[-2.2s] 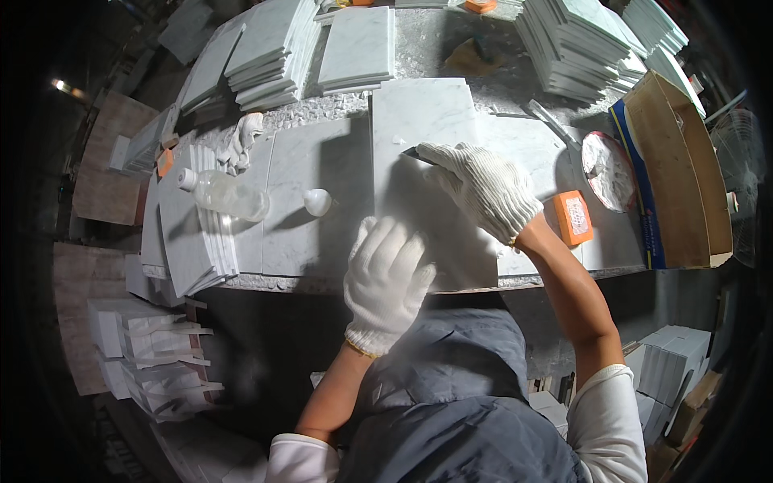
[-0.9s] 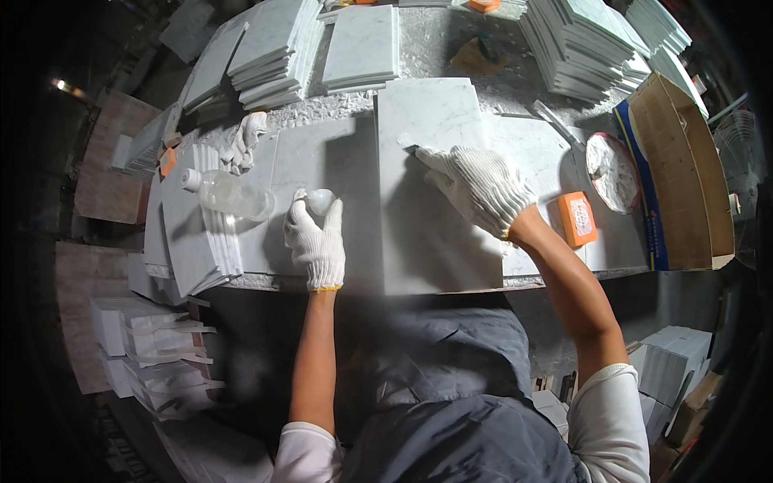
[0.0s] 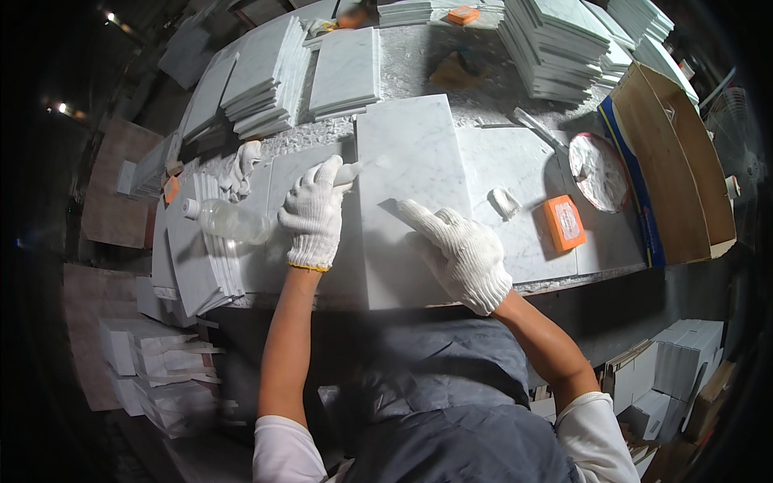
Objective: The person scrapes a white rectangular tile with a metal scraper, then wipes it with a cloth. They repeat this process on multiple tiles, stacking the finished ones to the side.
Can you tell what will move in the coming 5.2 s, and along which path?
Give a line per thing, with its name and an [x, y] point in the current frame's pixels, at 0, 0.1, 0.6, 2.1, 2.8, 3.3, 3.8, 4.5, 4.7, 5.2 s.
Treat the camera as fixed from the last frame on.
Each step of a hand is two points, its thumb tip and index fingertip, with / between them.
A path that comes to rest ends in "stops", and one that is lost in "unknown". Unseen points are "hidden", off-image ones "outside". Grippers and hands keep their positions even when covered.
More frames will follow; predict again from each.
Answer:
metal scraper blade: [391, 206] [391, 206] [391, 205] [390, 206] [393, 224] [395, 230] [397, 228] stops
small white squeeze bottle: [343, 174] [344, 174] [347, 169] [349, 168] [317, 181] [311, 201] stops
left hand: [343, 184]/[335, 156] [338, 185]/[333, 156] [334, 182]/[336, 151] [334, 178]/[335, 155] [330, 187]/[314, 175] [321, 205]/[301, 203] [321, 205]/[298, 199] [349, 219]/[338, 201] [382, 190]/[357, 157] [382, 150]/[359, 119]
right hand: [417, 241]/[404, 202] [418, 241]/[403, 202] [415, 243]/[403, 205] [414, 243]/[403, 203] [421, 256]/[402, 217] [419, 265]/[406, 226] [420, 263]/[411, 224] stops

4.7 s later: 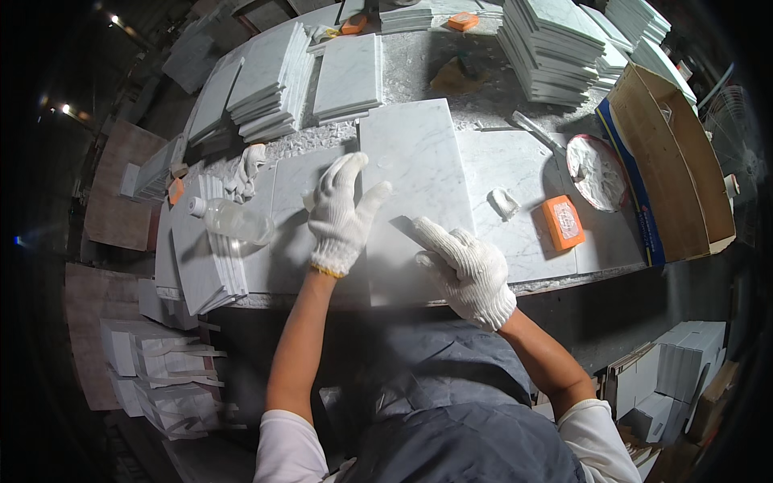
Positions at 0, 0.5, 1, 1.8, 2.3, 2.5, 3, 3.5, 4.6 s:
metal scraper blade: [403, 225] [402, 226] [402, 226] [428, 216] [425, 218] [409, 235] [461, 192] [424, 141] [375, 149]
left hand: [384, 191]/[360, 159] [384, 152]/[362, 123] [393, 179]/[375, 141] [395, 166]/[373, 128] [407, 228]/[391, 206] [408, 247]/[406, 242] [431, 232]/[422, 212] [415, 261]/[390, 222] [410, 271]/[400, 249]
right hand: [423, 260]/[418, 220] [423, 260]/[415, 218] [422, 261]/[412, 218] [437, 253]/[442, 213] [451, 257]/[452, 198] [433, 273]/[423, 221] [481, 213]/[474, 203] [458, 167]/[449, 154] [410, 152]/[396, 143]

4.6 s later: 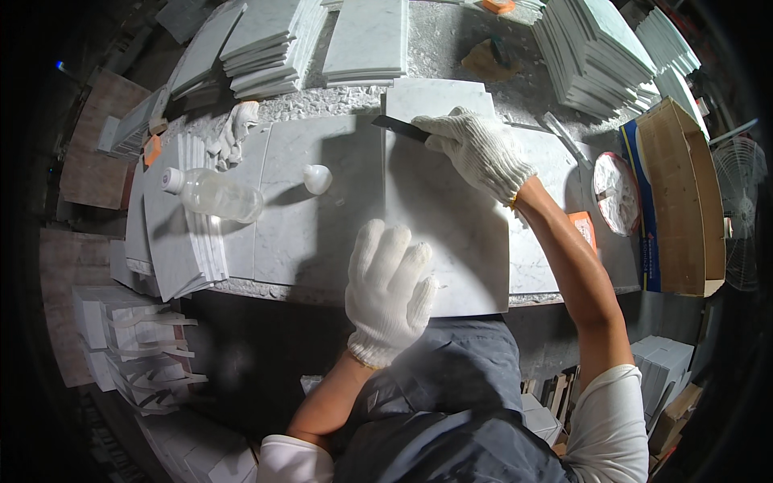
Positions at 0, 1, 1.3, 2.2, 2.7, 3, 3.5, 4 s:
metal scraper blade: [399, 127] [397, 122] [397, 125] [564, 212] [552, 190] [471, 109] [411, 93] [396, 140]
left hand: [432, 279]/[422, 251] [428, 276]/[422, 249] [426, 278]/[418, 249] [431, 138]/[409, 108] [455, 198]/[452, 148] [454, 282]/[429, 228] [439, 286]/[426, 253] [436, 282]/[426, 253]
right hand: [441, 138]/[424, 123] [437, 137]/[412, 121] [439, 135]/[411, 117] [563, 246]/[552, 232] [556, 224]/[546, 210] [492, 131]/[492, 105] [442, 106]/[428, 93] [433, 148]/[412, 139]

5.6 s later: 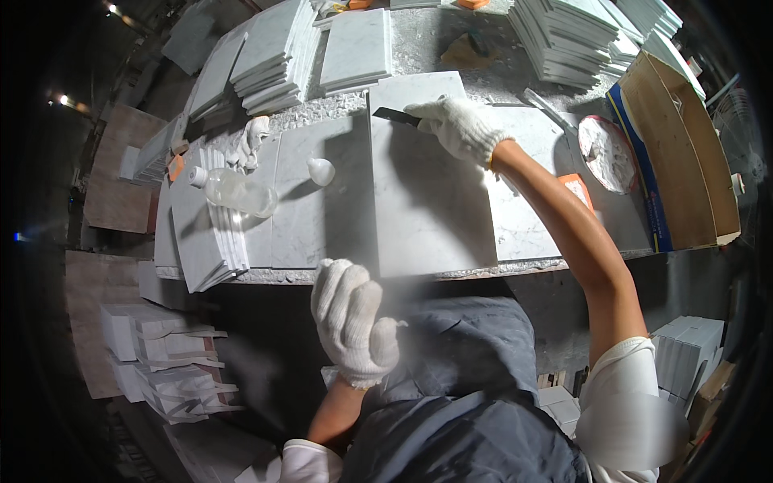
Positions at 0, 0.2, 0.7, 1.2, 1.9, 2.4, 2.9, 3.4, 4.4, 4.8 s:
metal scraper blade: [396, 116] [431, 149] [523, 252] [550, 259] [539, 241] [529, 236] [542, 233] [539, 239] [558, 243] [557, 241]
small white cloth wad: [513, 179] [513, 179] [513, 179] [518, 184] [388, 92] [397, 88] [396, 137] [388, 149] [387, 126] [479, 258]
left hand: [386, 317]/[371, 283] [329, 315]/[317, 279] [412, 228]/[410, 210] [510, 193]/[508, 188] [385, 94]/[378, 99] [391, 97]/[384, 104] [381, 136]/[382, 137] [385, 143]/[384, 147] [393, 123]/[374, 136] [469, 254]/[472, 247]
right hand: [426, 130]/[408, 122] [422, 237]/[398, 227] [536, 274]/[526, 277] [554, 284]/[541, 281] [545, 262]/[533, 263] [537, 259]/[525, 261] [549, 256]/[536, 257] [542, 261]/[533, 262] [558, 268]/[546, 267] [560, 268]/[549, 266]

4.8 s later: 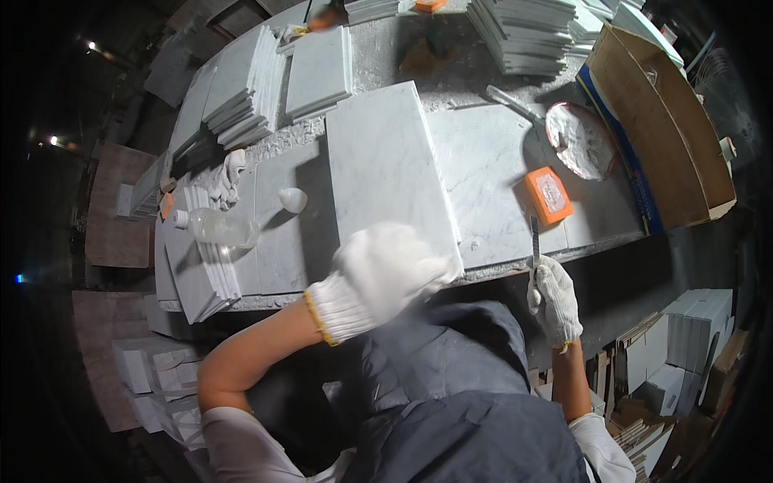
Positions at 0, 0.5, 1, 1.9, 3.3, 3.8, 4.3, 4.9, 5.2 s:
metal scraper blade: [535, 239] [551, 241] [546, 232] [513, 211] [469, 196] [418, 234] [440, 213] [413, 125] [389, 150]
white rectangular marble tile: [389, 181] [389, 181] [389, 181] [389, 181] [393, 184] [387, 189] [392, 193] [212, 123] [178, 143]
small white cloth wad: [442, 270] [494, 170] [478, 235] [452, 147] [448, 164] [448, 164] hidden hidden hidden
left hand: [432, 267]/[435, 260] [507, 175]/[478, 147] [466, 273]/[470, 216] [457, 153]/[452, 143] [363, 259]/[337, 237] [362, 230]/[338, 222] [363, 242]/[337, 263] [154, 160]/[163, 164] [148, 158]/[153, 161]
right hand: [540, 266]/[529, 265] [551, 269]/[543, 265] [545, 259]/[533, 256] [490, 249]/[496, 236] [473, 224]/[471, 216] [444, 246]/[443, 236] [459, 224]/[460, 221] [421, 140]/[424, 139] [404, 158]/[401, 144]

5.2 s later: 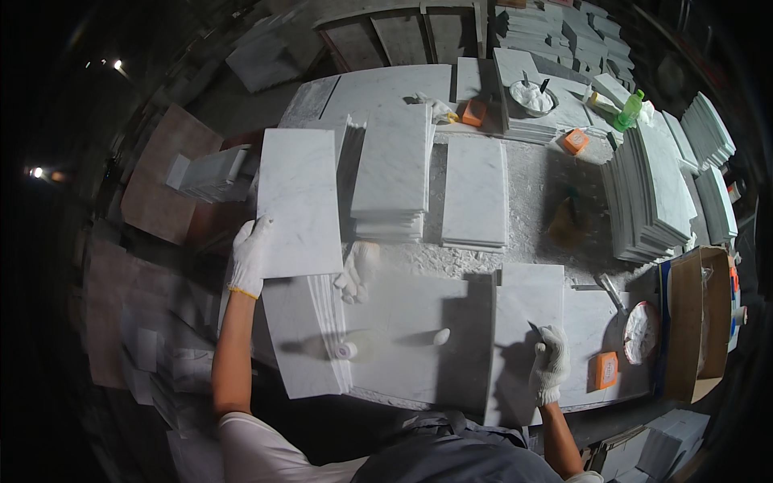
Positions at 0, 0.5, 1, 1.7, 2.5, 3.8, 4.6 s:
metal scraper blade: [535, 331] [538, 334] [539, 332] [557, 320] [561, 173] [546, 175] [517, 129]
white rectangular marble tile: [300, 203] [309, 174] [345, 164] [393, 176] [534, 197] [526, 201] [472, 169]
left hand: [267, 218]/[272, 222] [280, 181]/[285, 184] [304, 169]/[311, 175] [360, 175]/[363, 178] [517, 211]/[506, 214] [488, 263]/[485, 260] [446, 167]/[449, 163]
right hand: [543, 341]/[546, 332] [547, 346]/[547, 339] [546, 344]/[546, 338] [549, 331]/[550, 325] [558, 190]/[553, 193] [547, 189]/[545, 192] [526, 157]/[518, 156]

